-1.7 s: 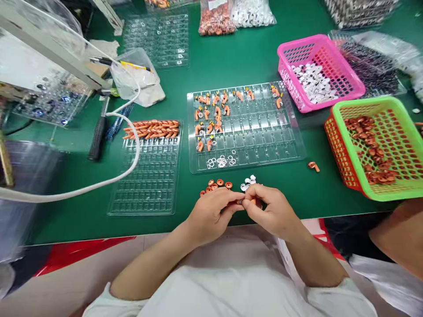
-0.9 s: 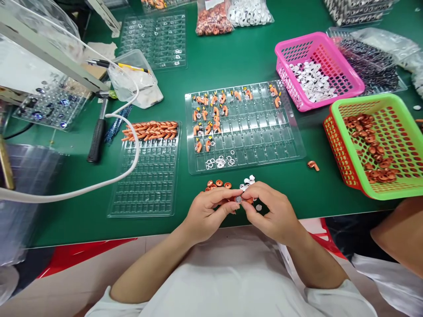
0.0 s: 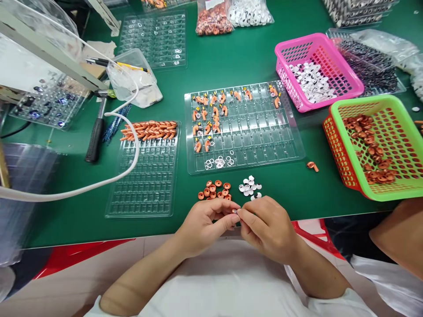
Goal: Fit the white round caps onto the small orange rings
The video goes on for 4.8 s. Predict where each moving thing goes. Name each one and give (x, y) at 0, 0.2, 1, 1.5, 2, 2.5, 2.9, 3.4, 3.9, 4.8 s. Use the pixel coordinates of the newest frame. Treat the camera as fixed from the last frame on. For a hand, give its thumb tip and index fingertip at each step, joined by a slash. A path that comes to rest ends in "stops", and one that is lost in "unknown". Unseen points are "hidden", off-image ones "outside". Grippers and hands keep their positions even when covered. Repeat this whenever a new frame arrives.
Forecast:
orange earbud shell with small round driver: (237, 212) (237, 212) (237, 210) (242, 208) (243, 204) (240, 202) (238, 201) (238, 203) (242, 200) (233, 201)
left hand: (240, 218)/(242, 213) (242, 217)/(243, 212) (244, 214)/(244, 213) (242, 215)/(242, 204) (240, 208)/(243, 200) (238, 199)/(240, 198) (235, 198)/(237, 197) (234, 199)/(236, 198) (238, 204)/(242, 194) (237, 203)/(240, 200)
right hand: (243, 222)/(237, 217) (245, 221)/(238, 218) (245, 218)/(238, 217) (245, 211)/(241, 210) (246, 206)/(243, 208) (241, 205)/(238, 203) (239, 203)/(236, 204) (238, 205)/(235, 207) (243, 201)/(242, 203) (243, 206)/(232, 204)

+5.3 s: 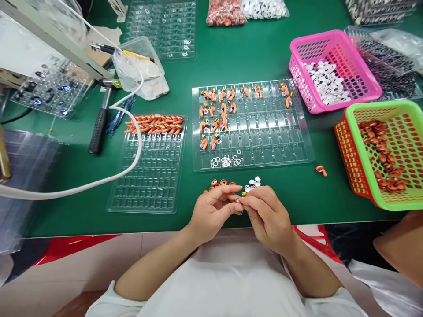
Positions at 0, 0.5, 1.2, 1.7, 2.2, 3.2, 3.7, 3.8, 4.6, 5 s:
orange earbud shell with small round driver: (241, 198) (249, 194) (248, 199) (246, 195) (246, 202) (243, 207) (246, 199) (246, 199) (248, 203) (254, 204)
left hand: (244, 205)/(242, 193) (249, 196)/(252, 192) (250, 198)/(250, 196) (246, 202)/(246, 192) (243, 205)/(247, 196) (242, 207)/(250, 202) (242, 201)/(246, 194) (243, 201)/(245, 194) (246, 205)/(251, 203) (247, 205)/(246, 200)
right hand: (248, 206)/(238, 205) (257, 195)/(251, 195) (255, 193)/(250, 196) (251, 203)/(243, 200) (250, 197)/(246, 199) (248, 202)/(251, 210) (250, 199)/(243, 191) (247, 204)/(241, 191) (249, 203)/(247, 202) (249, 205)/(250, 206)

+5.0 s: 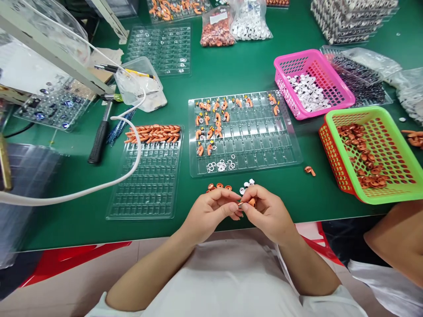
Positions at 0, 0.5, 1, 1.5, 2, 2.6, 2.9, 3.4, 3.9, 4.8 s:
orange earbud shell with small round driver: (247, 203) (245, 202) (239, 208) (241, 219) (243, 214) (243, 219) (243, 227) (242, 229) (242, 208) (230, 209)
left hand: (240, 204)/(240, 201) (241, 209)/(245, 202) (238, 225)/(238, 215) (239, 238)/(236, 227) (241, 227)/(241, 218) (240, 231)/(239, 224) (239, 241)/(237, 230) (236, 242)/(234, 233) (236, 216)/(240, 212) (233, 213)/(242, 207)
right hand: (243, 205)/(244, 206) (240, 208)/(238, 200) (237, 219)/(226, 204) (237, 230)/(228, 218) (240, 222)/(238, 219) (242, 228)/(241, 228) (241, 236)/(239, 233) (238, 237)/(236, 234) (237, 216)/(234, 207) (238, 213)/(230, 209)

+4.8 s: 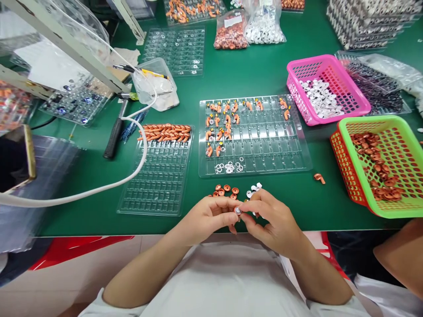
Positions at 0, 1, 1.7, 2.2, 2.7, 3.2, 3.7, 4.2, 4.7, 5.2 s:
orange earbud shell with small round driver: (239, 212) (220, 207) (224, 208) (206, 210) (139, 214) (113, 205) (91, 208) (99, 218) (188, 214) (231, 214)
metal tweezers: hidden hidden hidden hidden hidden hidden hidden (123, 73) (247, 241) (284, 223)
left hand: (243, 217)/(251, 211) (224, 213)/(224, 203) (228, 212)/(228, 203) (203, 211)/(207, 198) (138, 216)/(143, 204) (101, 206)/(118, 193) (79, 210)/(94, 193) (87, 219)/(103, 201) (182, 213)/(193, 200) (228, 213)/(235, 200)
right hand: (246, 216)/(240, 212) (229, 209)/(221, 210) (233, 208)/(223, 210) (214, 218)/(199, 205) (150, 166)/(152, 168) (150, 87)/(157, 94) (159, 94)/(161, 85) (157, 94)/(159, 92) (242, 242)/(233, 233) (277, 228)/(276, 217)

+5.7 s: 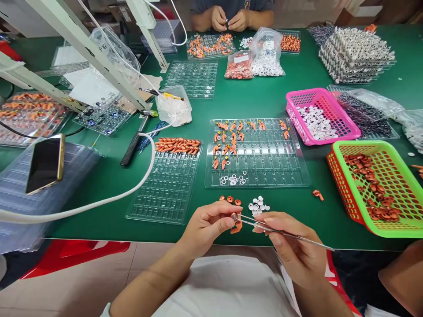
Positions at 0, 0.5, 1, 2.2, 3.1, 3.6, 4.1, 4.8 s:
metal tweezers: (284, 232) (281, 224) (282, 227) (277, 243) (270, 251) (276, 247) (275, 243) (270, 247)
left hand: (235, 220)/(242, 211) (234, 216)/(242, 209) (235, 214)/(243, 206) (232, 213)/(238, 207) (231, 211)/(232, 205) stops
right hand: (274, 238)/(270, 224) (274, 229)/(269, 218) (274, 232)/(270, 219) (272, 246)/(262, 233) (270, 248)/(254, 239) (272, 247)/(262, 237) (269, 246)/(258, 234) (265, 244)/(253, 236)

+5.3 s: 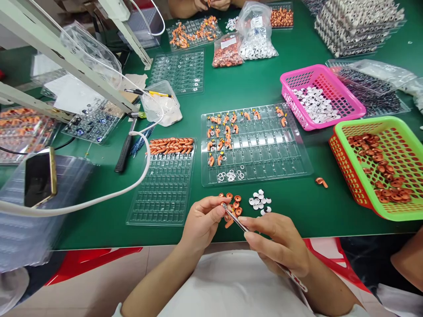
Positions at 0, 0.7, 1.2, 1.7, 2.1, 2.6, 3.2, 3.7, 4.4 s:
orange earbud shell with small round driver: (228, 215) (229, 215) (228, 214) (230, 211) (231, 208) stops
metal tweezers: (265, 248) (273, 235) (268, 238) (277, 230) (276, 221) (271, 219) (267, 210) (274, 216) (272, 225)
right hand: (263, 244)/(247, 236) (264, 237)/(252, 226) (261, 236)/(249, 229) (268, 232)/(264, 219) (267, 225)/(263, 211) (262, 224)/(259, 210) (264, 212)/(254, 204) (266, 220)/(258, 208) (261, 228)/(255, 213)

